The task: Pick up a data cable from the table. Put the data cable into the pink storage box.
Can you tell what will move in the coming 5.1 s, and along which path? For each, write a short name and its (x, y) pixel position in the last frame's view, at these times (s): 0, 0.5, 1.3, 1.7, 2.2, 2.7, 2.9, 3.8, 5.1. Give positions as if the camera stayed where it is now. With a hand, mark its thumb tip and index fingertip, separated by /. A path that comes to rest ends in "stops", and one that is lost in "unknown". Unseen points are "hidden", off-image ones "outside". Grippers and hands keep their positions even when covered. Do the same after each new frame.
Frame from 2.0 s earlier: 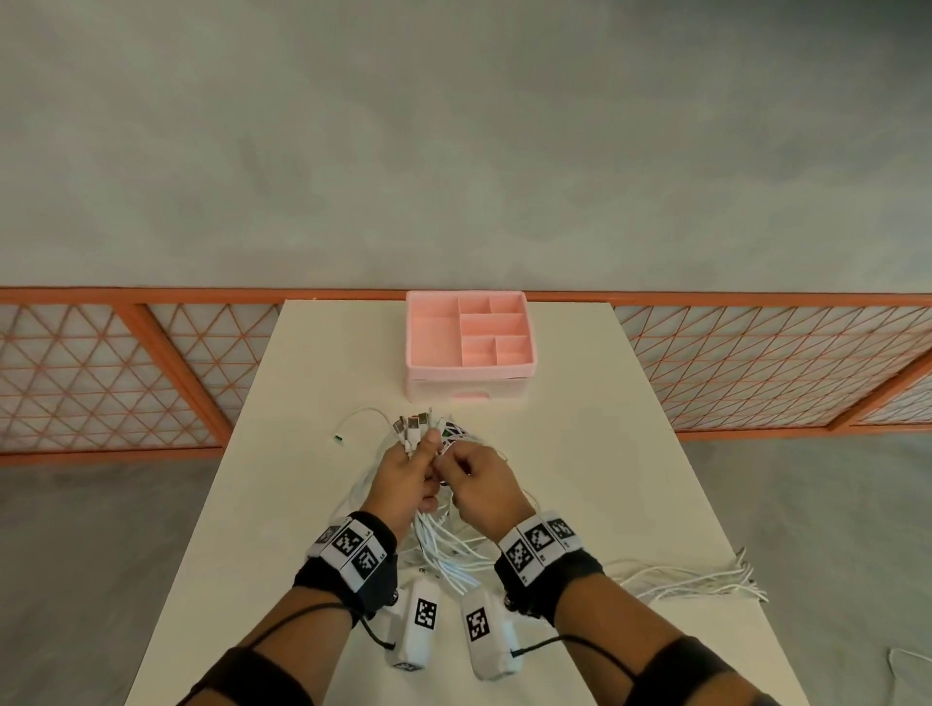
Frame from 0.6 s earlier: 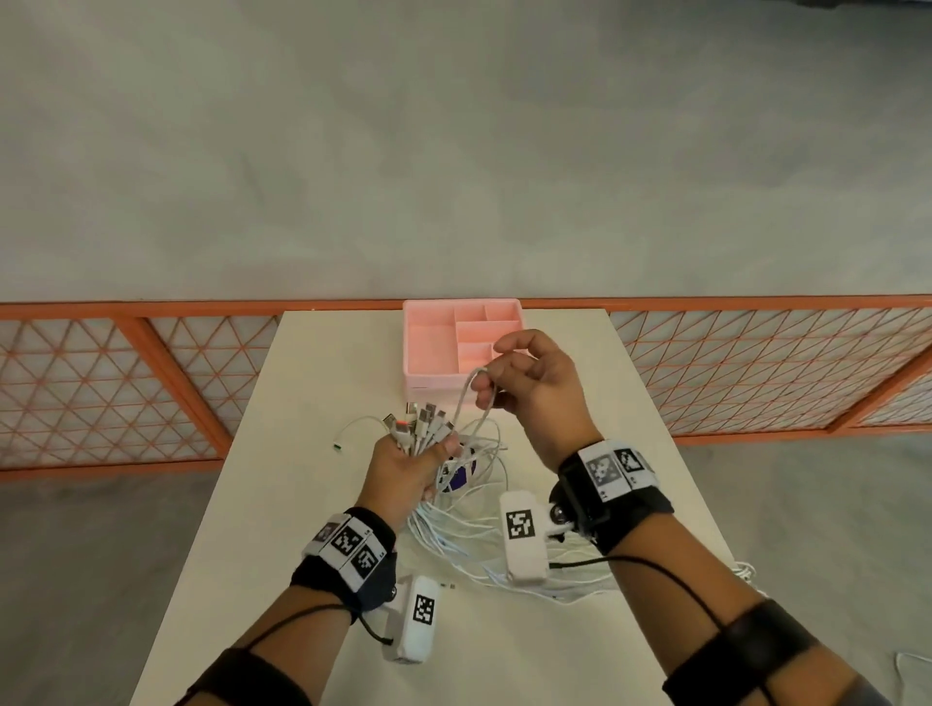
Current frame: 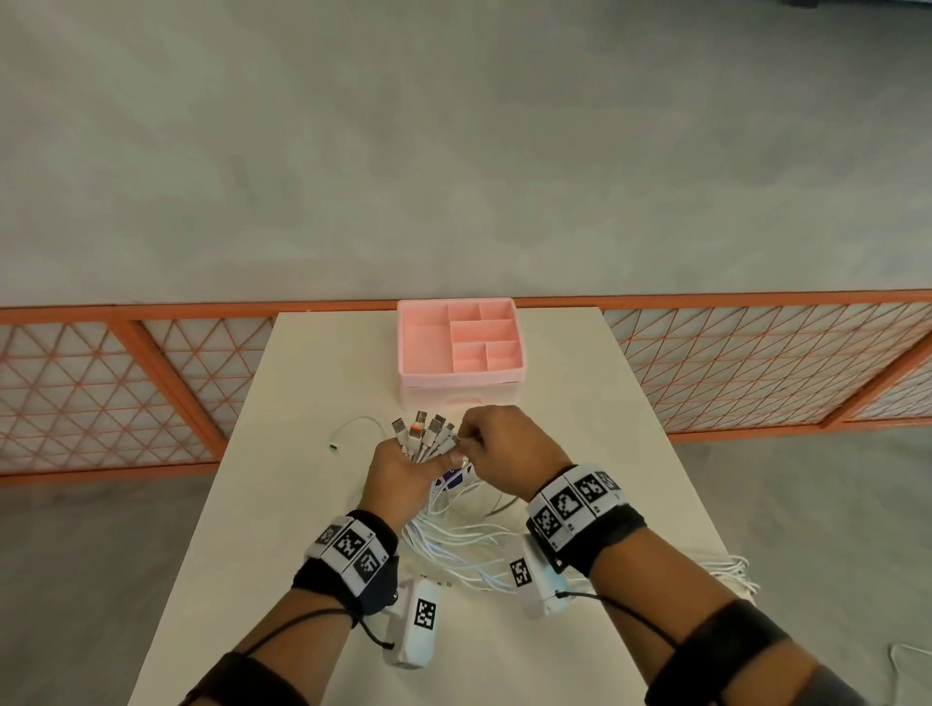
bundle of white data cables: (441, 542) (444, 546) (444, 551) (442, 559) (467, 516) (437, 443) (453, 460) (471, 595) (452, 525)
left hand: (458, 450)/(450, 445) (448, 442)/(437, 447) (448, 454)/(439, 463) (433, 464)/(417, 471) (380, 390)/(388, 400) (412, 328)/(425, 349) (354, 334)/(365, 350) (417, 455)/(415, 477) (402, 405)/(419, 427)
right hand: (463, 440)/(462, 448) (531, 406)/(506, 364) (494, 401)/(475, 359) (516, 349)/(502, 361) (686, 398)/(710, 374) (420, 472)/(438, 474) (506, 503)/(520, 515) (619, 584)/(634, 553) (435, 456)/(452, 468)

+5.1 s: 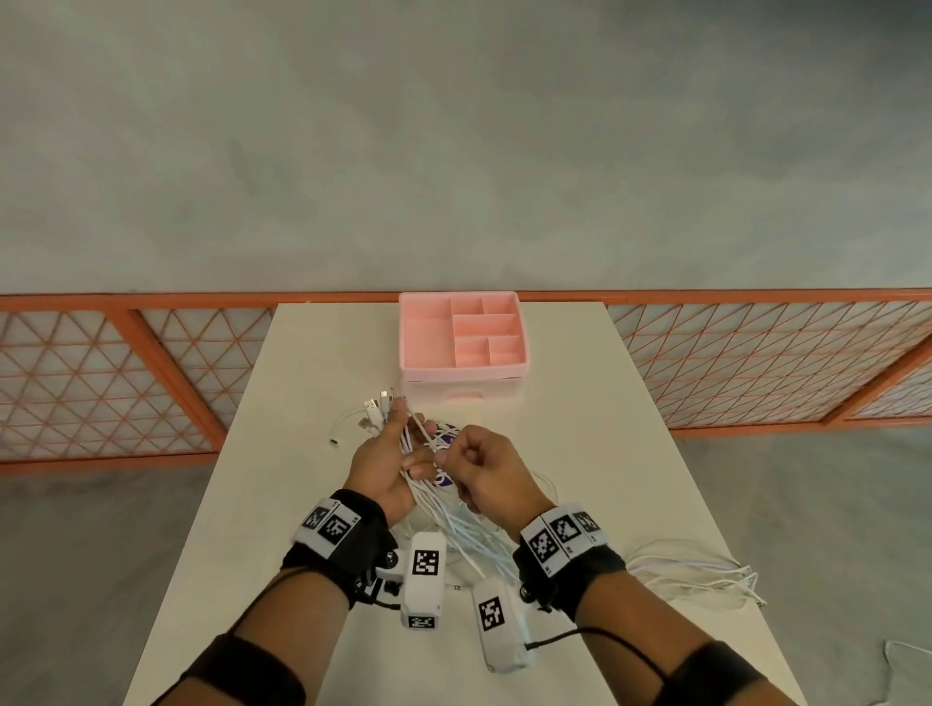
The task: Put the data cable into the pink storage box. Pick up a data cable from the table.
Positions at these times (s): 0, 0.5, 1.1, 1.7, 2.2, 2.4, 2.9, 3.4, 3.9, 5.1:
bundle of white data cables: (454, 524) (457, 520) (452, 520) (455, 532) (456, 557) (453, 545) (457, 558) (461, 539) (464, 557) (485, 536)
left hand: (404, 401)/(421, 424) (388, 390)/(404, 416) (443, 399)/(435, 410) (449, 420)/(447, 427) (440, 440)/(440, 449) (439, 430)/(438, 440) (445, 437)/(440, 449) (463, 426)/(463, 429) (456, 438)/(450, 454) (413, 405)/(421, 423)
right hand: (437, 454)/(455, 466) (453, 486)/(462, 485) (466, 398)/(456, 398) (514, 427)/(488, 415) (543, 348)/(523, 348) (544, 396)/(526, 361) (542, 332)/(543, 343) (485, 401)/(489, 419) (521, 398)/(507, 367) (717, 378)/(712, 376)

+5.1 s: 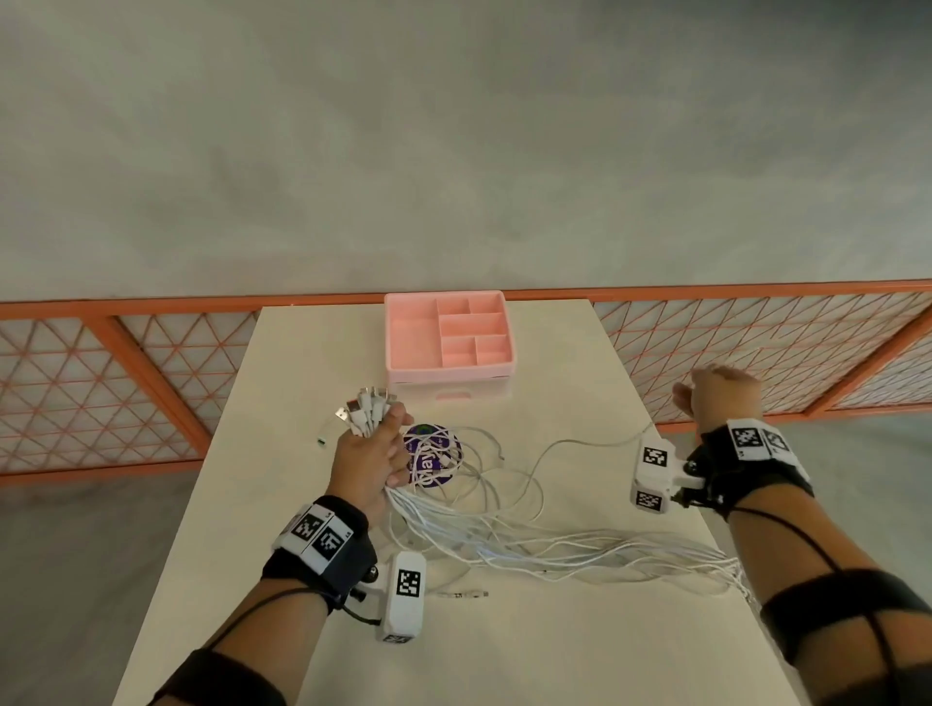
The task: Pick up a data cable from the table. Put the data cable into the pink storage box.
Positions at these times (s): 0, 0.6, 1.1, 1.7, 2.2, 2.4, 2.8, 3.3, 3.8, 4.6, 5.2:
bundle of white data cables: (473, 536) (435, 458) (462, 481) (477, 600) (436, 609) (441, 612) (441, 593) (440, 584) (444, 592) (448, 544) (437, 544)
left hand: (398, 406)/(407, 425) (376, 337)/(390, 362) (309, 359)/(323, 380) (415, 455)/(411, 478) (406, 471)/(402, 493) (408, 469)/(403, 491) (413, 442)/(389, 469) (435, 453)/(405, 475) (431, 444)/(435, 468) (358, 418)/(375, 424) (433, 433)/(437, 453)
right hand: (698, 373)/(694, 371) (439, 491)/(455, 498) (637, 533)/(654, 542) (624, 568)/(622, 542) (484, 568)/(475, 558) (493, 546)/(493, 550) (481, 467)/(487, 471) (460, 435)/(461, 433) (478, 428)/(481, 413) (469, 523)/(439, 515) (412, 407)/(422, 371)

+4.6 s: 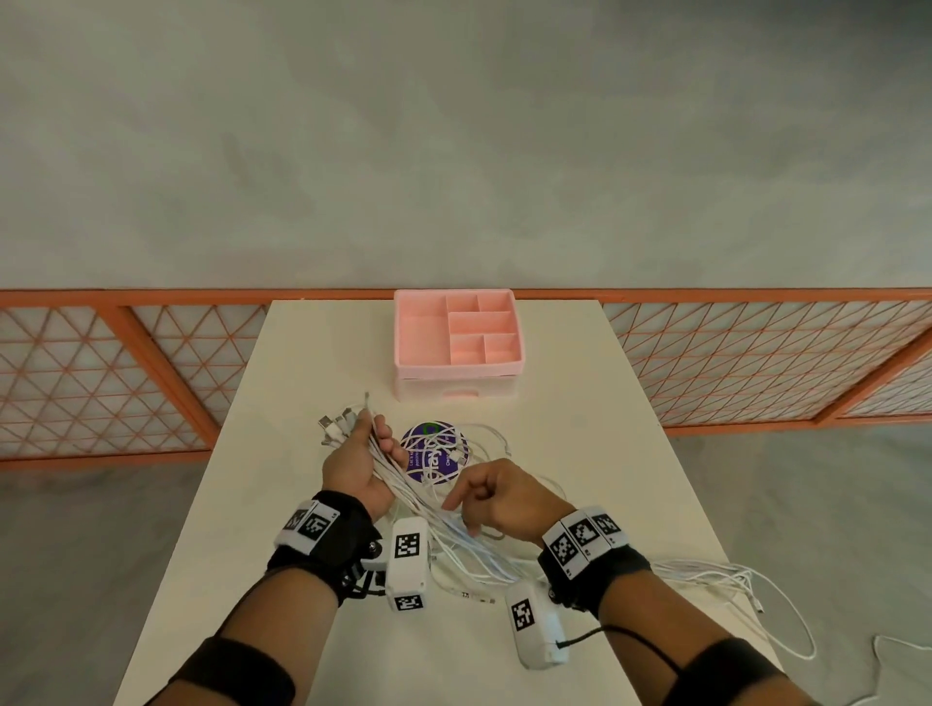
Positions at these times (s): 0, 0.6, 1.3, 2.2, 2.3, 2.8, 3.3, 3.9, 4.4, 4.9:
bundle of white data cables: (454, 542) (444, 540) (436, 541) (429, 477) (424, 469) (452, 527) (456, 537) (455, 540) (463, 551) (452, 538)
left hand: (367, 413)/(384, 419) (442, 429)/(445, 449) (431, 457)/(445, 456) (416, 387)/(411, 399) (413, 385)/(406, 403) (396, 388)/(397, 416) (450, 410)/(452, 432) (451, 418)/(449, 436) (432, 422)/(436, 439) (444, 416)/(447, 434)
right hand: (475, 520)/(446, 511) (421, 403)/(432, 367) (420, 405)/(406, 394) (409, 490)/(421, 498) (414, 488)/(434, 511) (486, 522)/(502, 543) (469, 436)/(464, 428) (466, 429)/(473, 435) (585, 304)/(569, 306) (459, 415)/(465, 431)

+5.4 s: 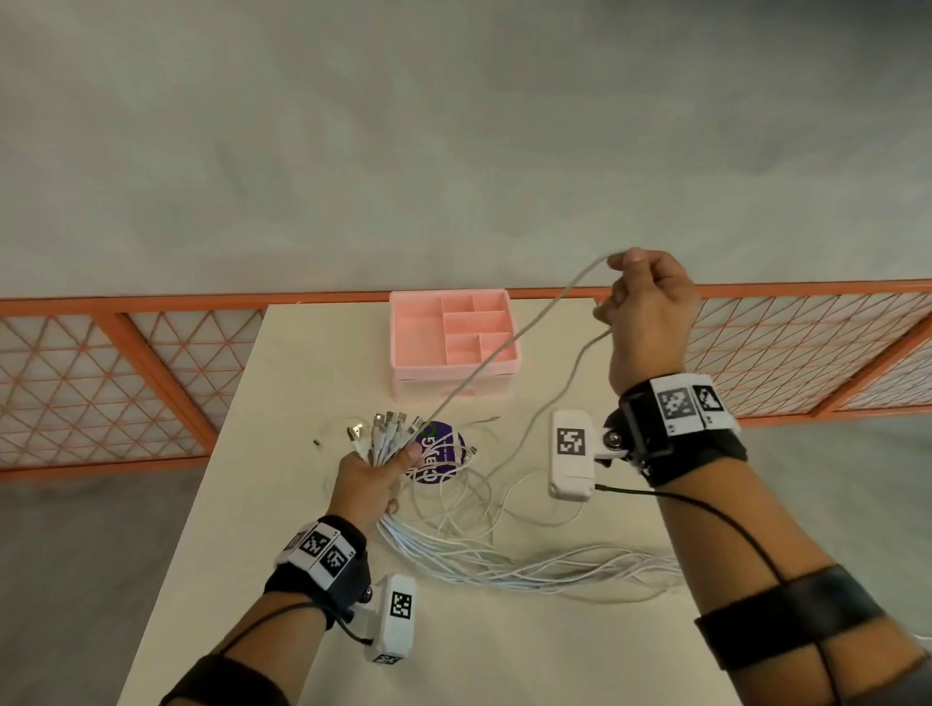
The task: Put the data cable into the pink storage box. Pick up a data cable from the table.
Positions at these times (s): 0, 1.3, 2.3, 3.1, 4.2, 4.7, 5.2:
bundle of white data cables: (463, 563) (441, 449) (476, 590) (422, 564) (428, 549) (422, 540) (419, 534)
left hand: (414, 446)/(414, 456) (328, 321)/(346, 342) (432, 437)/(431, 466) (419, 476)/(433, 483) (361, 449)/(361, 464) (360, 438)/(361, 455) (373, 430)/(374, 451)
right hand: (636, 257)/(615, 263) (496, 495)/(516, 514) (657, 592)/(672, 559) (395, 425)/(385, 416) (404, 493)/(417, 526) (470, 497)/(447, 481) (482, 477)/(484, 475)

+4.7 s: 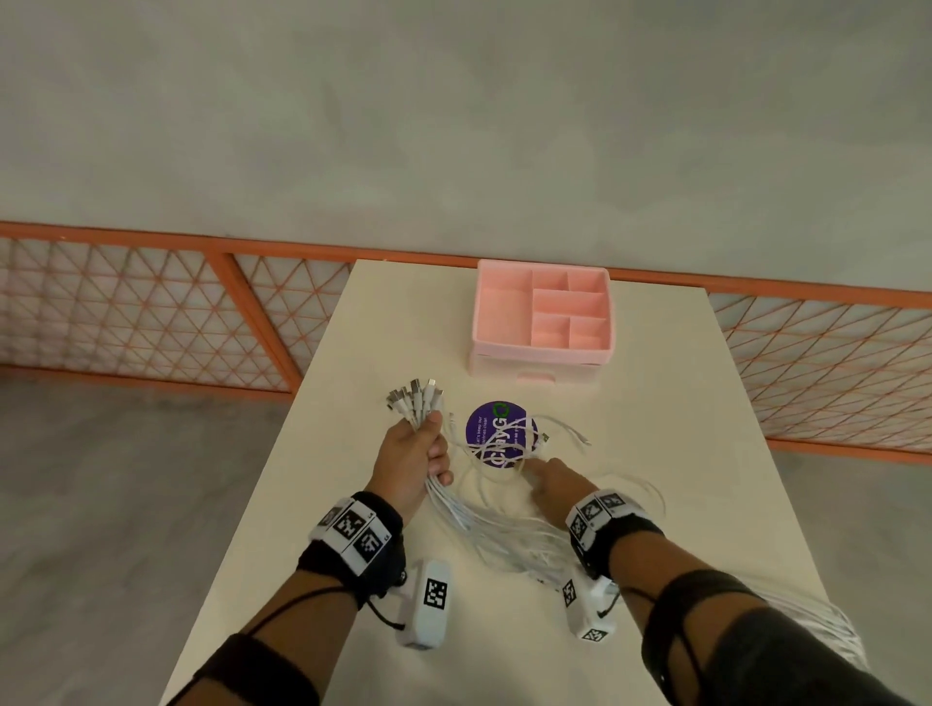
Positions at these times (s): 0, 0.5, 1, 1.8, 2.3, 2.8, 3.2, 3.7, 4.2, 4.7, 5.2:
bundle of white data cables: (488, 533) (486, 527) (497, 511) (499, 518) (495, 520) (494, 484) (506, 509) (507, 511) (496, 528) (496, 526) (502, 521)
left hand: (436, 415)/(435, 433) (451, 409)/(450, 431) (462, 390)/(474, 410) (478, 395)/(477, 423) (474, 392)/(495, 420) (432, 374)/(449, 395) (475, 372)/(468, 403) (492, 385)/(513, 393) (491, 412)/(494, 419) (496, 408)/(509, 415) (501, 410)/(506, 416)
right hand: (538, 490)/(515, 467) (555, 472)/(557, 470) (547, 419)/(542, 427) (521, 380)/(522, 399) (486, 410)/(490, 412) (521, 457)/(517, 459) (559, 455)/(533, 447) (514, 427)/(514, 418) (546, 405)/(542, 378) (539, 380)/(539, 354) (514, 416)/(529, 445)

